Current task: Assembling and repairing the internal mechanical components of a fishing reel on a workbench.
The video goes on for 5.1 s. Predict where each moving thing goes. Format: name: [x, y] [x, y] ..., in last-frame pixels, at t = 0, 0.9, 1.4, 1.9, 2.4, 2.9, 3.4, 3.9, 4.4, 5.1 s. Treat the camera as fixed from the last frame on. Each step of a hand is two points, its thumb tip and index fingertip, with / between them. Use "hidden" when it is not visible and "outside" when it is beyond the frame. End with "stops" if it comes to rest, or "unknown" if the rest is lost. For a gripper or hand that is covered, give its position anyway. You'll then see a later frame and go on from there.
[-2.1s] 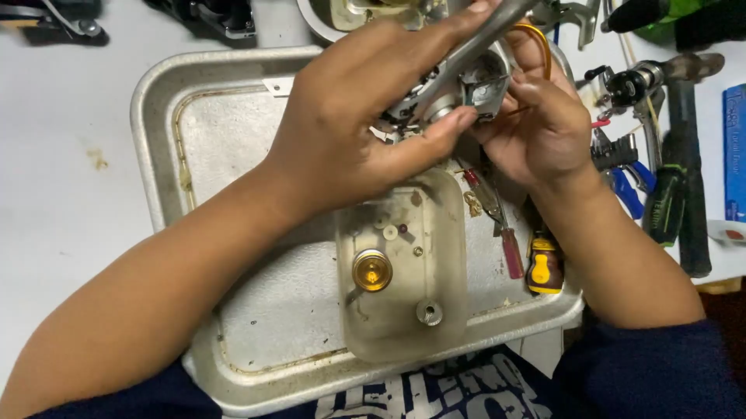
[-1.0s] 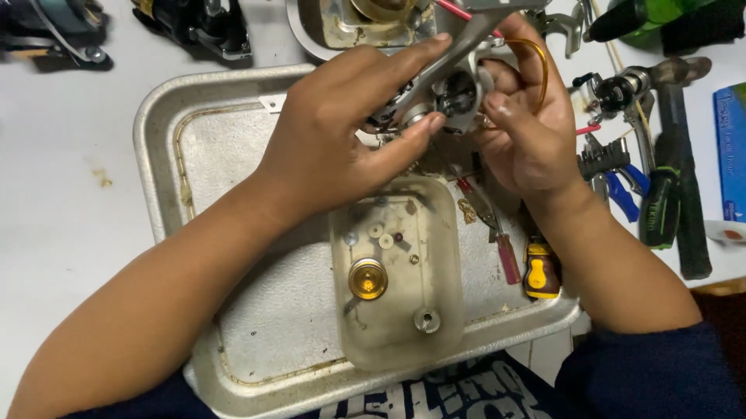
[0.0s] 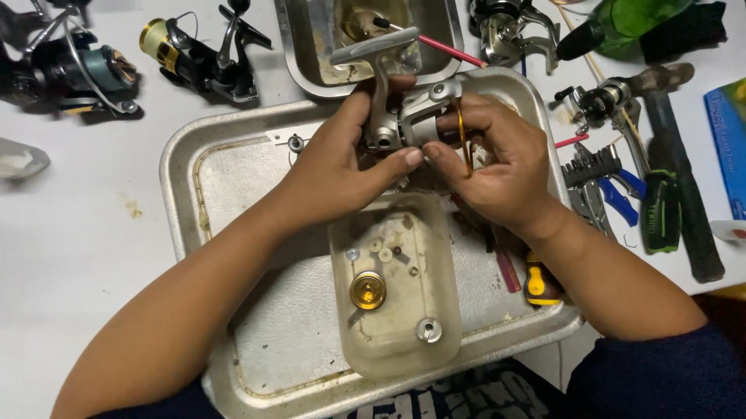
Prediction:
silver fishing reel with gold bail: [414, 119] [405, 153] [408, 178] [393, 162] [398, 159] [406, 154] [400, 150] [400, 156] [404, 171] [404, 169]
left hand: [419, 154]/[411, 83] [387, 163]/[407, 112] [392, 181]/[430, 131] [378, 144]/[412, 111] [381, 135]/[398, 130] [396, 171]/[399, 112] [381, 148]/[397, 103] [390, 166]/[394, 102] [398, 185]/[410, 112] [398, 177]/[406, 121]
right hand: [432, 145]/[444, 125] [440, 180]/[448, 118] [415, 199]/[410, 161] [396, 196]/[435, 79] [387, 188]/[425, 88] [395, 177]/[426, 100] [410, 198]/[435, 115] [407, 211]/[471, 96] [399, 223]/[476, 95] [402, 210]/[435, 107]

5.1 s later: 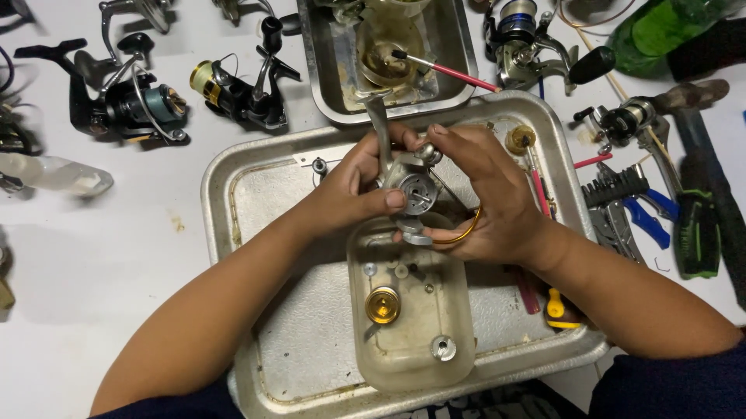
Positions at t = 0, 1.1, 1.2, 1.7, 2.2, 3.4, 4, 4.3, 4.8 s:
silver fishing reel with gold bail: [414, 191] [415, 200] [416, 200] [418, 193] [414, 195] [395, 146] [405, 147] [402, 150] [389, 135]
small metal nut: [429, 287] [429, 287] [429, 287] [429, 287] [429, 287] [429, 287] [455, 261] [472, 244] [507, 207]
left hand: [406, 198]/[417, 146] [403, 177]/[423, 160] [406, 172]/[424, 162] [394, 164]/[419, 159] [382, 159]/[413, 162] [386, 159]/[384, 141] [377, 149]/[382, 138] [377, 154]/[383, 146] [392, 166]/[386, 116]
right hand: [413, 229]/[441, 134] [415, 227]/[444, 156] [413, 226]/[436, 160] [407, 225]/[442, 151] [412, 218]/[412, 180] unknown

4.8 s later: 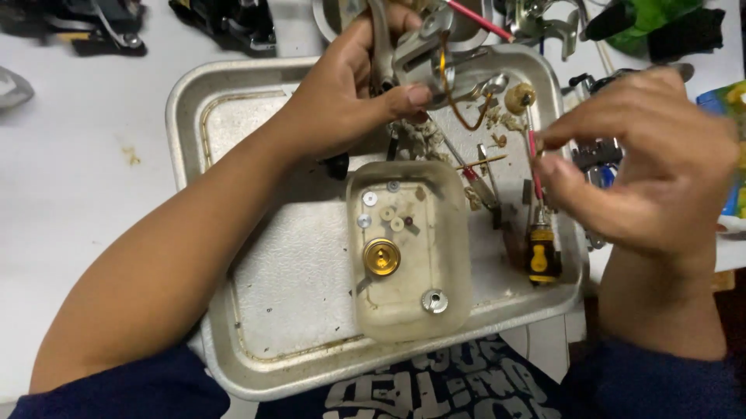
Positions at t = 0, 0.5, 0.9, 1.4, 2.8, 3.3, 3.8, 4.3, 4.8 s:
silver fishing reel with gold bail: [425, 58] [428, 88] [428, 90] [426, 92] [432, 96] stops
small metal nut: [540, 152] [503, 83] [484, 94] hidden hidden hidden hidden hidden hidden
left hand: [427, 95]/[421, 36] [431, 121]/[432, 61] [432, 124]/[434, 69] [435, 129]/[439, 79] stops
right hand: [535, 147]/[543, 148] [506, 82]/[510, 78] [484, 90]/[494, 92] [457, 101]/[472, 100] [459, 105]/[478, 105] [458, 106]/[477, 106] [458, 111]/[478, 102] [459, 108]/[475, 103] [457, 107]/[473, 109]

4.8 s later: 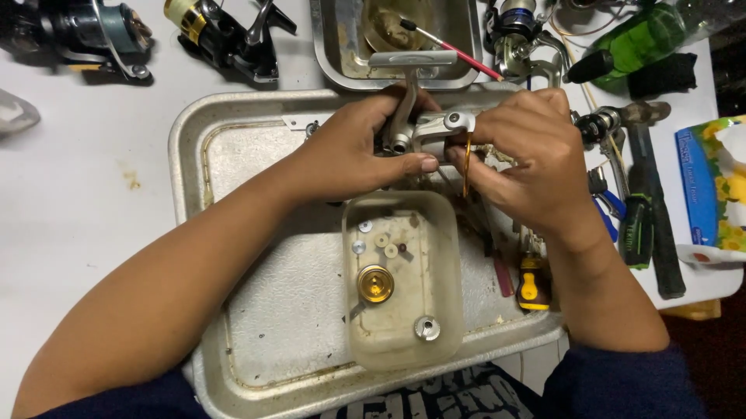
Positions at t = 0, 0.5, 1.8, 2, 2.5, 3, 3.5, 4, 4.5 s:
right hand: [451, 141]/[466, 143] [452, 146]/[468, 138] [450, 146]/[467, 149] [452, 146]/[466, 147] [453, 146]/[459, 141] [444, 147]/[455, 150] [448, 151]/[454, 152] [449, 151]/[465, 147] [449, 151]/[460, 147]

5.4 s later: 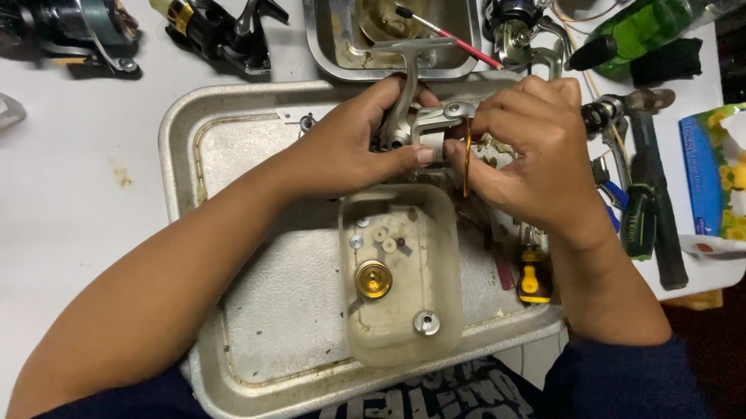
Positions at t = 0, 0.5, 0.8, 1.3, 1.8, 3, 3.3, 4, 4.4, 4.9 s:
silver fishing reel with gold bail: [427, 133] [426, 131] [425, 132] [425, 130] [426, 130] [430, 132] [425, 134] [432, 128] [424, 131] [389, 56]
left hand: [430, 156]/[436, 106] [432, 154]/[435, 102] [431, 155]/[435, 102] [431, 153]/[435, 105] [429, 151]/[433, 107] [434, 156]/[440, 108] [431, 148]/[435, 105] [434, 162]/[447, 111] [431, 148]/[419, 114] [369, 47]/[364, 24]
right hand: [445, 140]/[470, 143] [444, 138]/[471, 138] [446, 140]/[469, 142] [439, 141]/[464, 138] [446, 144]/[469, 135] [445, 142]/[463, 136] [441, 145]/[458, 139] [456, 142]/[463, 130] [444, 143]/[458, 125] [419, 162]/[402, 148]

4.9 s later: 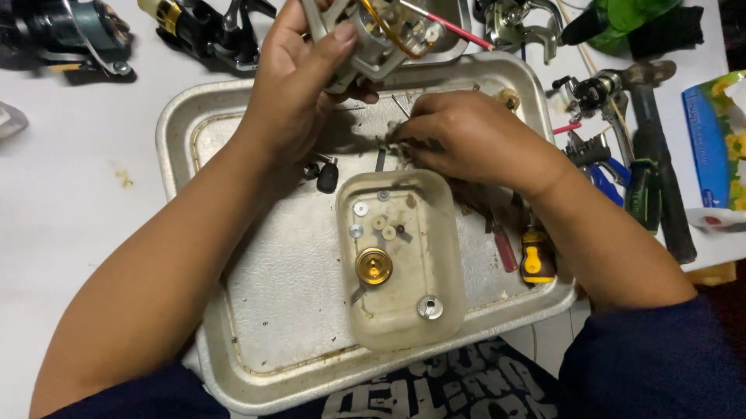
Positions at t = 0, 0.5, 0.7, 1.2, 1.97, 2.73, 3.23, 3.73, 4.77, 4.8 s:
silver fishing reel with gold bail: [373, 37] [351, 52] [343, 51] [334, 38] [332, 33] [323, 30] [338, 51] [322, 65] hidden hidden
crumpled dirty tissue wad: [400, 142] [399, 117] [388, 131] [389, 113] [412, 126] stops
left hand: [352, 29]/[347, 6] [329, 20]/[320, 22] [323, 20]/[312, 11] [314, 11]/outside [311, 34]/[322, 9] [308, 25]/outside [309, 27]/[304, 3] [315, 28]/[310, 20] unknown
right hand: [414, 145]/[396, 133] [419, 85]/[414, 93] [407, 109]/[402, 112] [423, 124]/[425, 125] outside/[723, 179] [656, 168]/[663, 136] [472, 269]/[471, 216] [450, 286]/[446, 226] [601, 245]/[588, 220] [600, 245]/[587, 220]

